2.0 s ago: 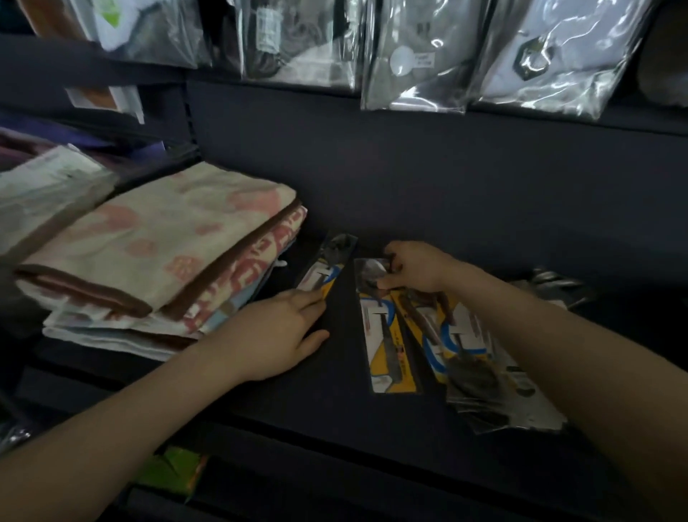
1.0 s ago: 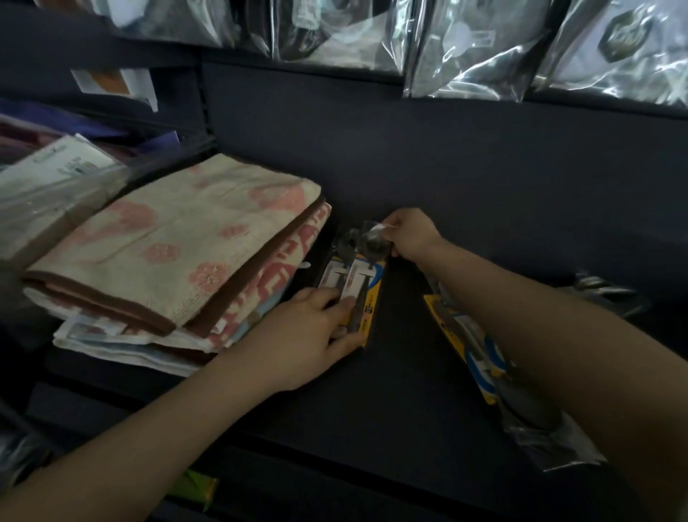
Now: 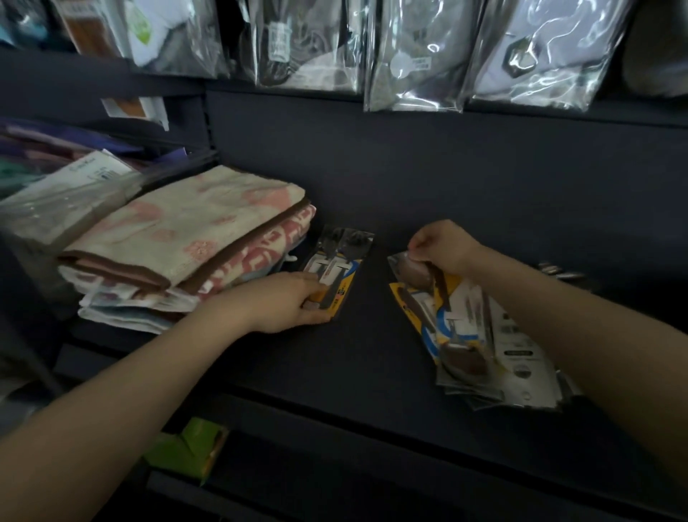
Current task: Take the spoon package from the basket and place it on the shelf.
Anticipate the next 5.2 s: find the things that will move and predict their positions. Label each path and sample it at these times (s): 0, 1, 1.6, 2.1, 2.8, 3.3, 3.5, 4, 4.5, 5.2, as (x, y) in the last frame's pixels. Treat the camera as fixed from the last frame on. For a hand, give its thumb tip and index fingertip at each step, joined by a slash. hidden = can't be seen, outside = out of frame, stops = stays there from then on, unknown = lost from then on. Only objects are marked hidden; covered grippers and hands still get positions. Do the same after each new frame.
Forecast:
yellow-card spoon package: (342, 274) (327, 265) (330, 269) (325, 272) hidden hidden hidden hidden (361, 274) (361, 274)
yellow-card spoon package: (419, 301) (364, 282) (370, 290) (365, 287) (355, 283) (359, 285) (359, 285) (359, 285) (359, 285) (393, 284)
yellow-card spoon package: hidden hidden hidden hidden (444, 318) (464, 220) (430, 243) (316, 291) (298, 292) (315, 271)
bunch of carded spoon packages: (462, 334) (462, 334) (462, 334) (462, 334) (462, 334) (462, 334) (462, 334) (462, 334) (462, 334) (487, 339)
left hand: (335, 312)/(334, 283) (338, 313)/(339, 273) (336, 320)/(343, 278) (323, 318)/(341, 274) (340, 293)/(355, 261) (393, 264)/(396, 224) (439, 260)/(425, 223) (328, 348)/(306, 297) (292, 326)/(286, 285) (370, 275)/(381, 260)
right hand: (411, 253)/(407, 250) (389, 233)/(387, 233) (377, 243)/(387, 232) (361, 245)/(389, 233) (432, 343)/(394, 320) (449, 168)/(435, 158) (465, 133)/(474, 122) (347, 241)/(346, 238) (379, 284)/(363, 283) (464, 321)/(429, 300)

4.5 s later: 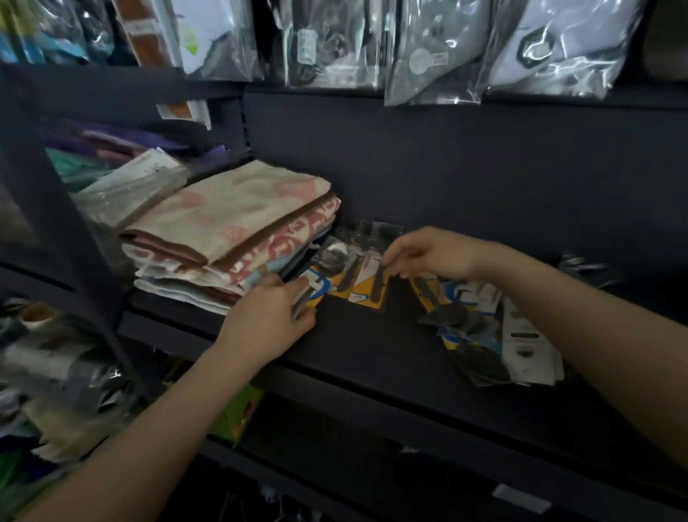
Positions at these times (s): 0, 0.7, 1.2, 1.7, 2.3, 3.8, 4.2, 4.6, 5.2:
yellow-card spoon package: (372, 269) (406, 268) (403, 272) (401, 268) (405, 272) stops
yellow-card spoon package: (320, 274) (334, 256) stops
bunch of carded spoon packages: (468, 323) (499, 324) (503, 331) (503, 331) (506, 328) (528, 258) (517, 286) (498, 300) (498, 299)
left hand: (313, 304)/(309, 268) (387, 260)/(398, 247) (394, 274)/(397, 251) (369, 302)/(372, 267) (489, 378)/(517, 312) (500, 242)/(506, 240) (497, 264)/(501, 254) (487, 297)/(511, 287) (470, 292)/(499, 280)
right hand: (396, 269)/(380, 268) (479, 307)/(445, 287) (425, 248)/(415, 240) (377, 301)/(383, 251) (571, 321)/(509, 324) (527, 300)/(517, 297) (518, 368)/(476, 333) (552, 369)/(466, 325) (521, 334)/(495, 328)

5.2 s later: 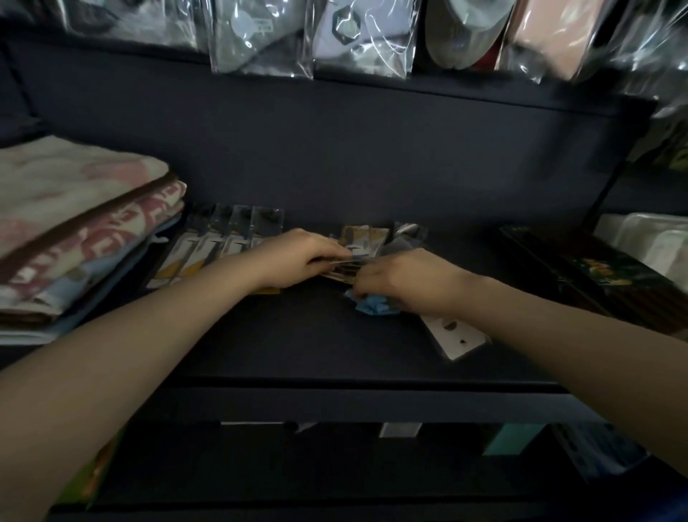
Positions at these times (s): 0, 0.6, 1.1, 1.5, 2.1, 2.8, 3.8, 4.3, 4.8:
clear spoon package with blue header: hidden hidden hidden hidden (324, 302) (213, 288) (194, 278) (176, 300) (157, 313)
clear spoon package with blue header: hidden hidden hidden hidden (329, 304) (217, 289) (280, 297) stops
clear spoon package with blue header: hidden hidden hidden hidden (334, 305) (219, 291) (300, 305) (300, 305) (294, 300)
clear spoon package with blue header: hidden hidden hidden hidden (337, 307) (225, 293) (314, 309) (322, 303) (308, 304)
bunch of carded spoon packages: (355, 264) (331, 216) (322, 257) (332, 247) (379, 210) (351, 258) stops
left hand: (332, 262)/(355, 247) (359, 304)/(360, 240) (337, 265)/(337, 294) (373, 286)/(330, 294) (345, 295)/(325, 295) (240, 278)/(238, 294) (185, 272)/(182, 240) (158, 277)/(154, 274) (197, 281)/(181, 258)
right hand: (376, 291)/(356, 290) (356, 250)/(353, 252) (345, 303)/(331, 257) (374, 277)/(348, 236) (396, 233)/(393, 229) (288, 169)/(278, 158) (230, 201)/(224, 189) (332, 224)/(339, 210) (333, 206)/(328, 207)

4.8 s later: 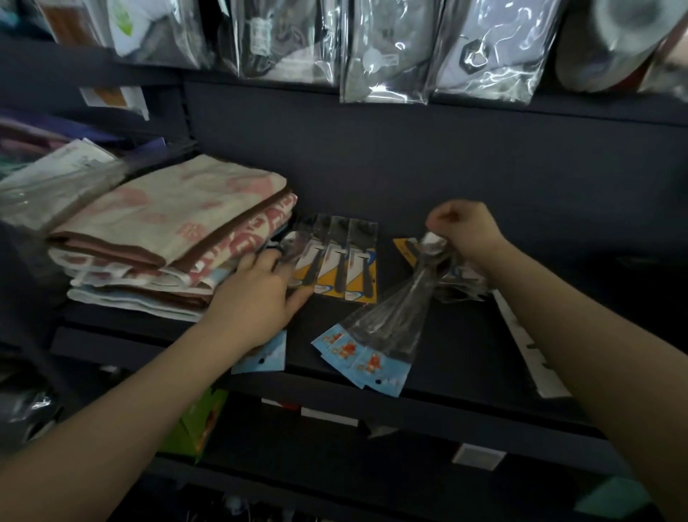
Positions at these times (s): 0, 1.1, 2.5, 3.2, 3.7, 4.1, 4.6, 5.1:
clear spoon package with blue header: (382, 305) (301, 304) (300, 308) (288, 313) (292, 306) stops
clear spoon package with blue header: (392, 311) (367, 304) (372, 334) (374, 323) (368, 323) (392, 325) (321, 318) (307, 320)
clear spoon package with blue header: (406, 316) (386, 311) (390, 337) (389, 324) (384, 327) (408, 307) (382, 317) (383, 314)
left hand: (310, 283)/(295, 262) (311, 279)/(316, 268) (262, 302)/(285, 281) (315, 320)/(315, 283) (376, 301)/(375, 288) (390, 281)/(388, 272) (330, 281)/(325, 302) (312, 282)/(303, 275)
right hand: (430, 223)/(427, 224) (419, 214)/(410, 213) (312, 228)/(306, 232) (393, 252)/(402, 252) (389, 258)/(410, 264) (419, 225)/(420, 233) (381, 231)/(380, 231) (384, 222)/(385, 231)

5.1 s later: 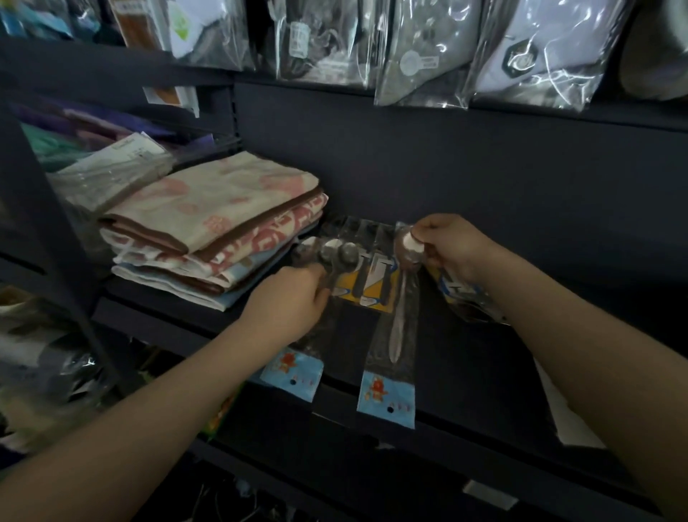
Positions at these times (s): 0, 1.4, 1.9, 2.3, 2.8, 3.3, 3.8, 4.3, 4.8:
clear spoon package with blue header: (398, 325) (346, 332) (347, 338) stops
yellow-card spoon package: hidden (451, 283) (449, 293) (480, 247) (476, 280) (432, 281) (405, 243) (417, 273) (417, 280)
bunch of carded spoon packages: (468, 298) (468, 298) (468, 298) (468, 298) (468, 298) (468, 298) (468, 298) (468, 298) (499, 310)
left hand: (327, 284)/(321, 276) (378, 319)/(387, 315) (425, 285)/(436, 260) (436, 228)/(429, 229) (424, 263)/(414, 261) (368, 255)/(377, 254) (376, 264)/(377, 271) (404, 325)/(427, 285) (426, 316)/(430, 274)
right hand: (411, 230)/(410, 239) (438, 294)/(439, 285) (431, 309)/(445, 296) (469, 235)/(454, 240) (472, 224)/(487, 249) (468, 245)/(460, 281) (432, 225)/(431, 223) (423, 230)/(420, 233) (444, 283)/(452, 287)

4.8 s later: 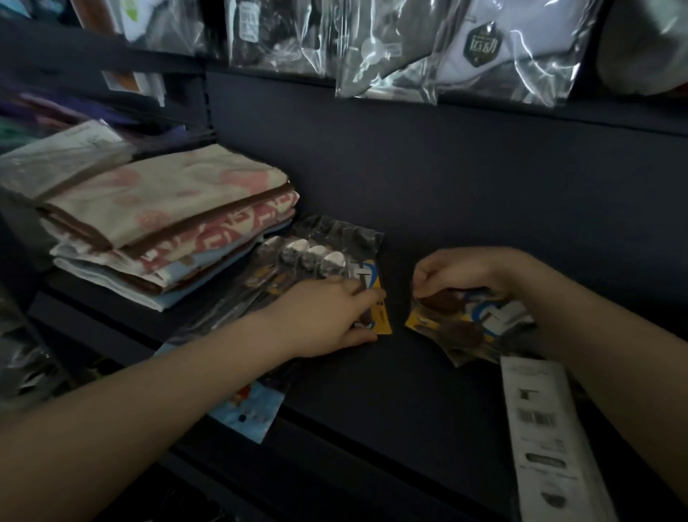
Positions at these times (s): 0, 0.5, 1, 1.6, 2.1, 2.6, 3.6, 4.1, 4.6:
yellow-card spoon package: hidden hidden hidden (453, 313) (469, 316) (501, 272) (388, 289) stops
yellow-card spoon package: hidden hidden hidden hidden hidden (479, 319) (479, 319) (486, 326) (482, 286)
left hand: (381, 328)/(392, 282) (370, 332)/(385, 301) (372, 331)/(384, 290) (354, 323)/(368, 301) (425, 316)/(430, 293) (437, 281)/(433, 248) (371, 327)/(380, 293) (383, 329)/(403, 298) (399, 292)/(404, 254)
right hand: (409, 293)/(417, 297) (377, 261)/(388, 263) (398, 268)/(393, 268) (399, 264)/(401, 275) (466, 332)/(454, 305) (474, 251)/(493, 244) (417, 243)/(409, 244) (453, 324)/(437, 293) (443, 252)/(442, 249)

